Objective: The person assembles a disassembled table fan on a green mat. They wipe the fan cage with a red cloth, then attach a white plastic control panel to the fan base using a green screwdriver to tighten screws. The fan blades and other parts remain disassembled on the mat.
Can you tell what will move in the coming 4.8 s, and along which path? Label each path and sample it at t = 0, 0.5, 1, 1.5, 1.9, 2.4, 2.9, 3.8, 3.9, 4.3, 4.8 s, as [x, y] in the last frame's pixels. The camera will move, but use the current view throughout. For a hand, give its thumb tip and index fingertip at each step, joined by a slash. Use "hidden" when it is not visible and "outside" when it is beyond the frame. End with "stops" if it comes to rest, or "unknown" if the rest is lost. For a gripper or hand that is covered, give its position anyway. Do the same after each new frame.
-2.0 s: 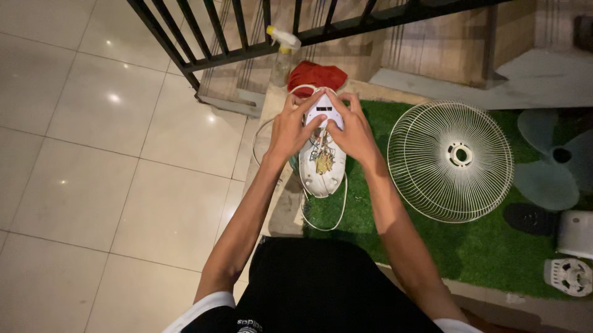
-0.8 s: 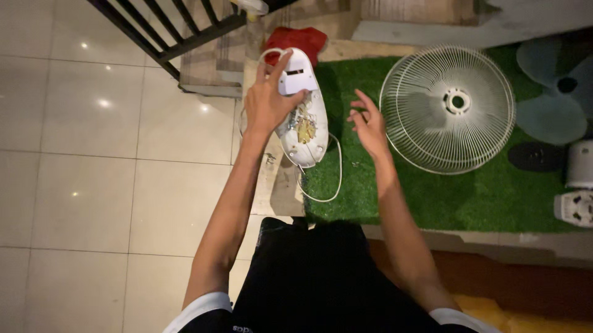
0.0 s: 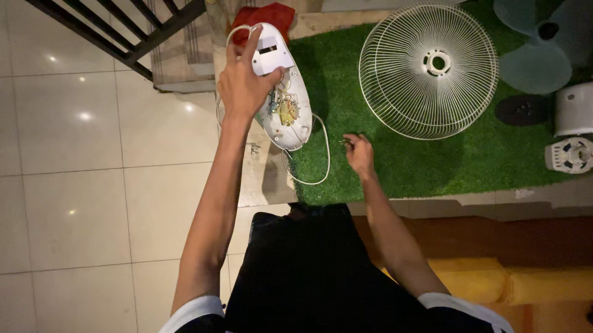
white plastic control panel: [269, 50] [262, 49] [260, 48] [256, 47] [257, 46] [257, 45] [257, 47] [253, 50] [254, 51] [252, 47] [256, 52]
white oval fan base with cord: [282, 95] [277, 96] [275, 95] [273, 95] [273, 95] [272, 94] [269, 96] stops
small metal screw: [345, 141] [346, 129] [288, 56] [279, 50] [280, 50] [281, 48] [278, 54] [267, 88] [268, 87] [272, 83] [272, 66]
left hand: [279, 73]/[258, 27] [272, 61]/[251, 27] [270, 61]/[247, 27] [269, 58]/[245, 26] [270, 60]/[245, 24] [269, 58]/[244, 23] [264, 55]/[250, 18] [260, 52]/[237, 16] [261, 52]/[238, 17] [262, 55]/[233, 17] [256, 49]/[240, 23]
right hand: [347, 145]/[345, 136] [347, 128]/[346, 126] [293, 54]/[292, 47] [285, 47]/[281, 45] [282, 48]/[282, 46] [288, 48]/[284, 48] [283, 51]/[282, 52] [275, 90]/[270, 84] [276, 90]/[270, 83] [279, 85]/[275, 79] [275, 74]/[275, 69]

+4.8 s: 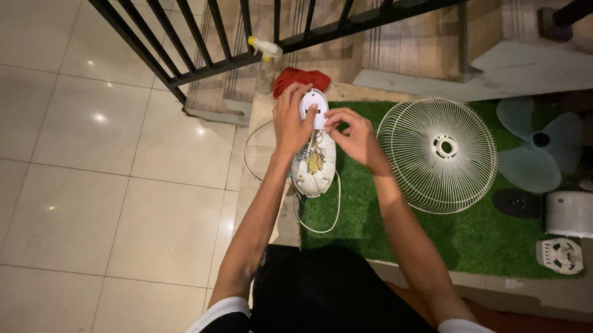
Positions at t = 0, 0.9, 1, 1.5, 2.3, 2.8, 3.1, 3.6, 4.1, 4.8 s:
left hand: [315, 107]/[309, 87] [312, 100]/[310, 89] [312, 100]/[311, 89] [315, 100]/[314, 88] [314, 108]/[323, 99] [327, 118]/[325, 106] [327, 120]/[327, 108] stops
right hand: [327, 131]/[328, 127] [323, 138]/[322, 132] [327, 130]/[327, 124] [333, 117]/[333, 111] [333, 114]/[334, 113] [334, 113]/[335, 114] [333, 113]/[336, 112] [330, 113]/[334, 110] [343, 114]/[344, 114] [297, 193]/[297, 184]

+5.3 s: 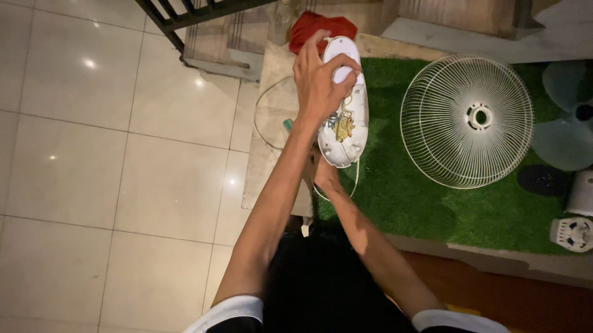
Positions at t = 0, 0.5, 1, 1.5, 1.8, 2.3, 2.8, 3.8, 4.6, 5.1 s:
green-handled screwdriver: [289, 127] [363, 196] [485, 163] [424, 72] [417, 66] [408, 55] [414, 50] [424, 51] [427, 47] [419, 52]
white oval fan base with cord: [344, 110] [346, 109] [345, 112] [345, 112] [347, 113] [349, 113] [351, 113] stops
left hand: [354, 76]/[354, 68] [357, 76]/[357, 67] [356, 75]/[354, 68] [354, 75]/[353, 65] [355, 76]/[355, 65] [359, 74]/[358, 63] [360, 73]/[357, 55] [365, 73]/[357, 64] [368, 71]/[363, 52] [363, 80]/[360, 51]
right hand: [307, 158]/[309, 152] [364, 202]/[361, 198] [419, 122]/[424, 123] [376, 75]/[370, 69] [364, 74]/[362, 65] [362, 67]/[362, 62] [362, 65]/[360, 62] [363, 68]/[366, 63] [364, 63]/[363, 60] [361, 66]/[359, 64]

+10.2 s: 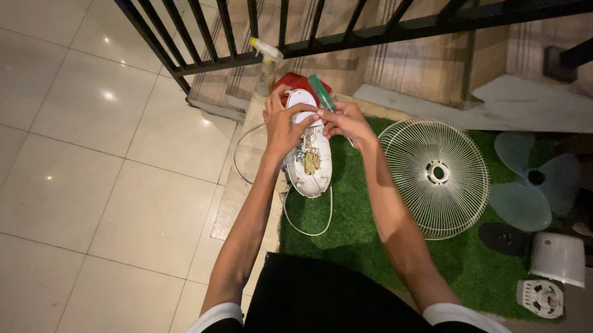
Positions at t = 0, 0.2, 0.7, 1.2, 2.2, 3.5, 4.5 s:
green-handled screwdriver: [329, 105] [327, 104] [326, 103] [328, 101] [359, 91] [340, 102] [338, 103]
left hand: [316, 120]/[314, 110] [313, 117]/[311, 109] [313, 117]/[310, 110] [315, 117]/[311, 110] [313, 114]/[311, 109] [315, 117]/[310, 106] [314, 116]/[310, 97]
right hand: [320, 112]/[321, 116] [318, 112]/[318, 115] [318, 112]/[318, 116] [323, 109]/[321, 114] [346, 96]/[353, 87] [322, 111]/[341, 100] [328, 108]/[332, 91]

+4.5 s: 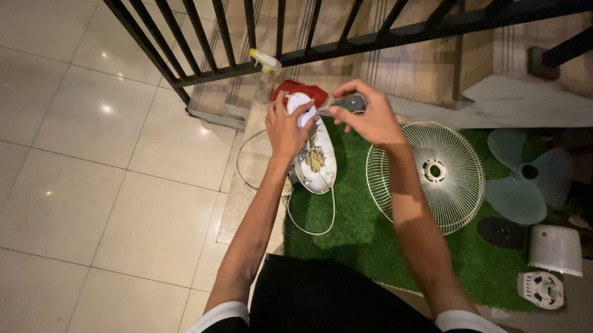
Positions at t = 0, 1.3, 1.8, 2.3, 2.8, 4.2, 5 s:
green-handled screwdriver: [340, 106] [341, 93] [344, 91] [344, 92] [341, 94] [342, 93] [346, 94]
right hand: [331, 112]/[334, 96] [347, 98]/[354, 75] [350, 91]/[358, 69] [352, 94]/[363, 72] [346, 94]/[361, 72] [348, 97]/[354, 80] [351, 96]/[364, 72]

